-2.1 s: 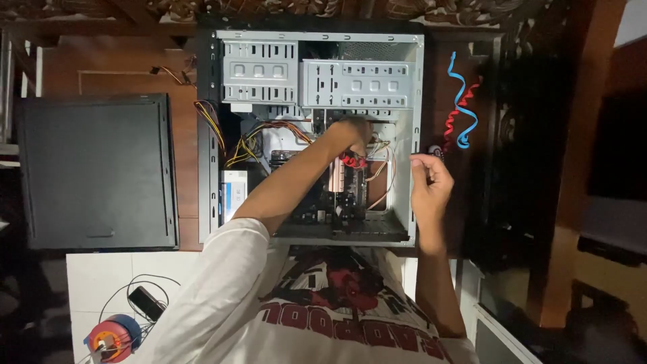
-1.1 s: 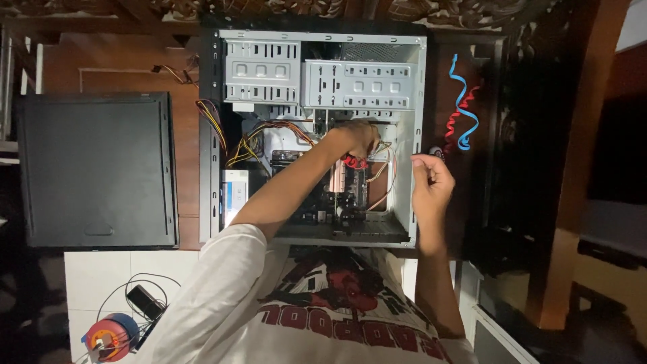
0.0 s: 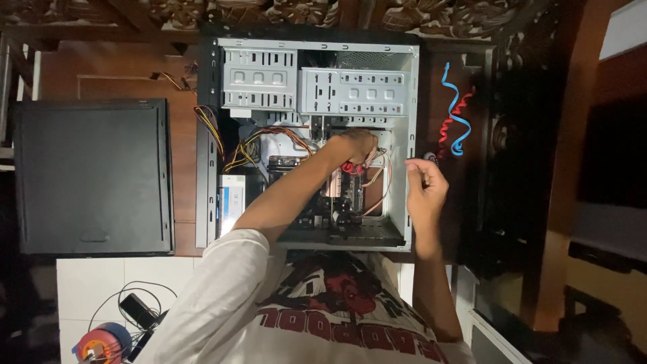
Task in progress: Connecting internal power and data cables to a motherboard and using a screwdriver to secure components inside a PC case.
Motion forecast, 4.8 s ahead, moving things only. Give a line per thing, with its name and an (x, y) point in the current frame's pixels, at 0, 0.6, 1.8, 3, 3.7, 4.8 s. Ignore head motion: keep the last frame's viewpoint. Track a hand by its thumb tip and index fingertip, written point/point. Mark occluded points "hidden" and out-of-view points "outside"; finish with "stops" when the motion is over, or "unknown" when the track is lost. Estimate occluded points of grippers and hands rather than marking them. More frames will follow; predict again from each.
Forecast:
left hand: (359, 161)/(363, 159) (362, 161)/(364, 161) (363, 160)/(364, 157) (363, 160)/(367, 159) (364, 159)/(367, 162) (305, 126)/(316, 122)
right hand: (411, 168)/(406, 165) (411, 171)/(405, 168) (413, 167)/(408, 163) (413, 166)/(408, 163) (413, 165)/(408, 162) (373, 158)/(364, 160)

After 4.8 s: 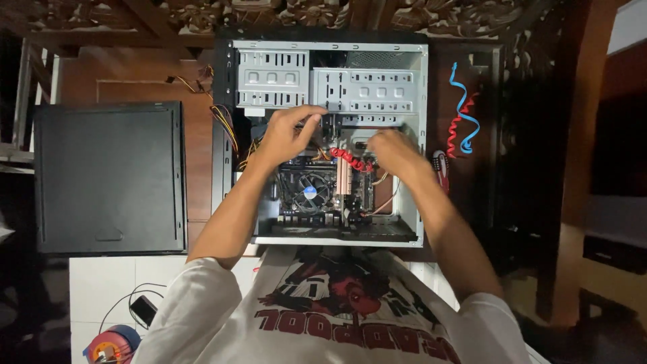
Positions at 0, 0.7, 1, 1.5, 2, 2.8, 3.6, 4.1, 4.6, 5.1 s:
left hand: (315, 115)/(326, 112) (315, 114)/(324, 111) (316, 113)/(325, 110) (313, 113)/(322, 110) (316, 118)/(324, 115) (320, 119)/(329, 116) (325, 122)/(301, 138) (325, 122)/(298, 136) (326, 118)/(300, 132) (331, 117)/(305, 130)
right hand: (382, 150)/(373, 152) (382, 160)/(379, 154) (384, 159)/(382, 156) (374, 160)/(378, 154) (374, 160)/(377, 155) (375, 156)/(377, 155) (380, 155)/(380, 154) (375, 138)/(378, 142) (370, 139)/(375, 144) (345, 133)/(353, 136)

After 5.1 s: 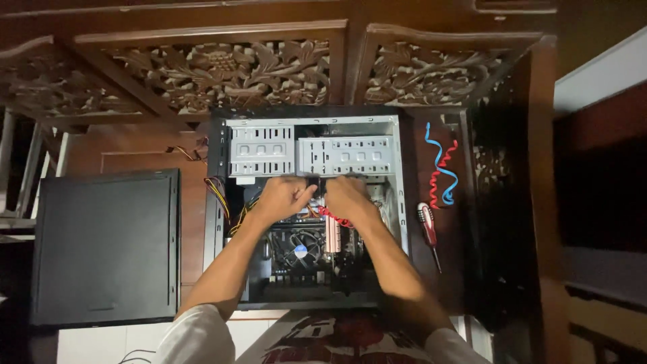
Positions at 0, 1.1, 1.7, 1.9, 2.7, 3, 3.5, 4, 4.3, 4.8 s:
left hand: (313, 187)/(290, 199) (317, 196)/(301, 204) (307, 190)/(304, 195) (307, 189)/(304, 193) (312, 191)/(310, 193) (315, 188)/(308, 193) (316, 190)/(309, 193) (313, 187)/(310, 188) (296, 177)/(296, 188) (291, 173)/(292, 185)
right hand: (327, 198)/(336, 200) (333, 193)/(347, 204) (329, 195)/(342, 205) (328, 194)/(341, 205) (322, 195)/(332, 207) (318, 198)/(328, 208) (317, 196)/(328, 205) (329, 180)/(341, 190) (350, 163)/(363, 182) (361, 154)/(358, 179)

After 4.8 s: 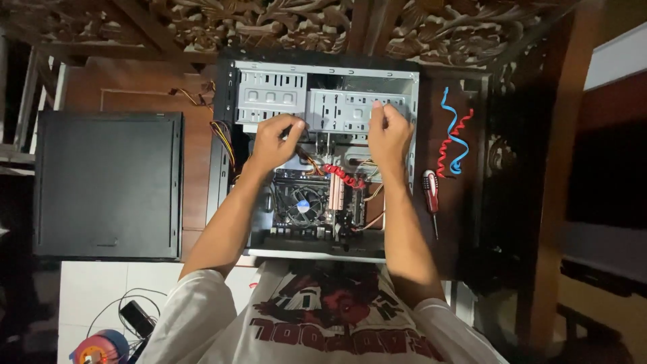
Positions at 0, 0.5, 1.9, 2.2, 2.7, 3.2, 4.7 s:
red coiled SATA cable: (450, 138) (450, 138) (450, 138) (462, 134) (450, 147) (473, 142) (323, 127)
blue wavy SATA cable: (451, 132) (451, 132) (451, 132) (451, 132) (447, 121) (432, 125) (432, 125)
left hand: (303, 118)/(303, 131) (334, 176)/(326, 175) (303, 117)/(310, 138) (305, 115)/(312, 135) (303, 114)/(311, 134) (304, 112)/(312, 131) (308, 121)/(312, 110)
right hand: (381, 103)/(375, 131) (367, 112)/(371, 136) (416, 100)/(412, 112) (444, 151)/(448, 150) (453, 144)/(457, 142) (493, 136)/(483, 146) (318, 130)/(320, 135)

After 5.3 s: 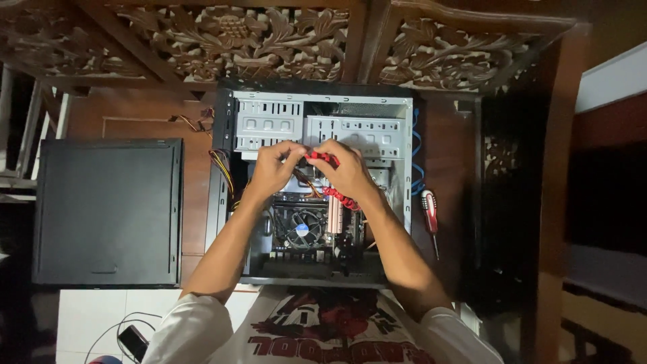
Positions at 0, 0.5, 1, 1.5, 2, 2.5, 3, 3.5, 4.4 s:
left hand: (303, 148)/(305, 154) (308, 162)/(309, 152) (307, 156)/(307, 151) (308, 157)/(312, 159) (310, 161)/(311, 154) (308, 157)/(312, 156) (314, 156)/(311, 163) (302, 153)/(304, 164) (307, 159)/(305, 162)

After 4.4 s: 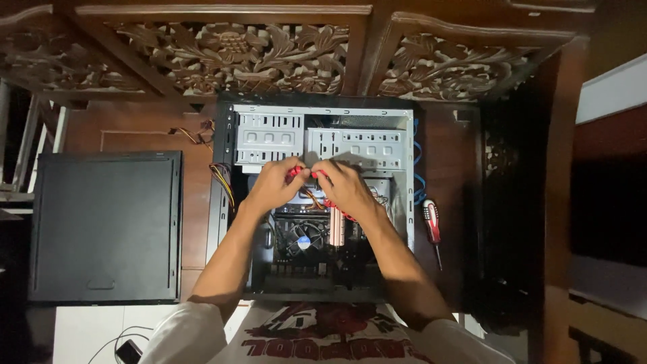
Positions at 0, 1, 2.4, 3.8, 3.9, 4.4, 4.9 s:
left hand: (305, 172)/(303, 175) (309, 172)/(306, 172) (312, 170)/(313, 174) (316, 174)/(315, 170) (314, 174)/(314, 174) (311, 180)/(312, 182) (313, 176)/(316, 176)
right hand: (319, 173)/(313, 170) (315, 176)/(316, 166) (324, 169)/(321, 160) (320, 175)/(320, 168) (320, 178)/(321, 168) (312, 186)/(317, 172) (312, 181)/(321, 166)

